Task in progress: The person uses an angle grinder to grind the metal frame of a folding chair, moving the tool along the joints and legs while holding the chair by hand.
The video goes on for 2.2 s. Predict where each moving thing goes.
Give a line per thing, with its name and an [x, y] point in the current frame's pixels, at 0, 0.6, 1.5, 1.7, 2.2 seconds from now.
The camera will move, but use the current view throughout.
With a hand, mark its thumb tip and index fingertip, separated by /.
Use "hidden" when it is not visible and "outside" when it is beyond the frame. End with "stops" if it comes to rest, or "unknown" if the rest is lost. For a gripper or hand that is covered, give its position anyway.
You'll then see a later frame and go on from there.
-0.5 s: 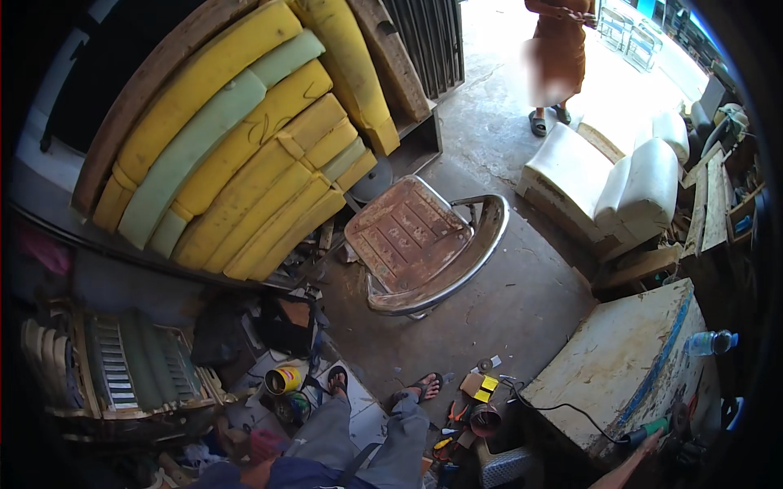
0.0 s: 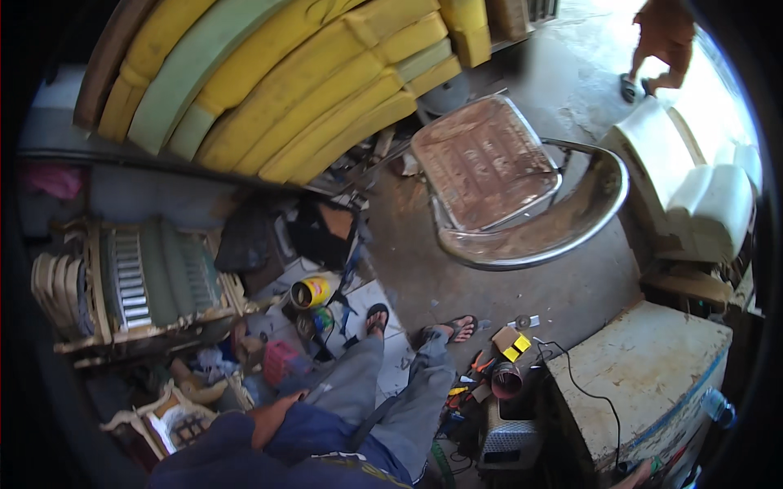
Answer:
black-edged oval chair backrest pad: [317, 241] [317, 241] [317, 241] [349, 247] [442, 253]
left hand: [325, 383]/[326, 388] [352, 386]/[351, 367] [306, 240]/[300, 234] [341, 268]/[344, 257] [357, 306]/[368, 273]
right hand: [657, 455]/[648, 472] [440, 431]/[459, 423] [444, 337]/[461, 334] [419, 321]/[439, 310] [450, 316]/[460, 287]

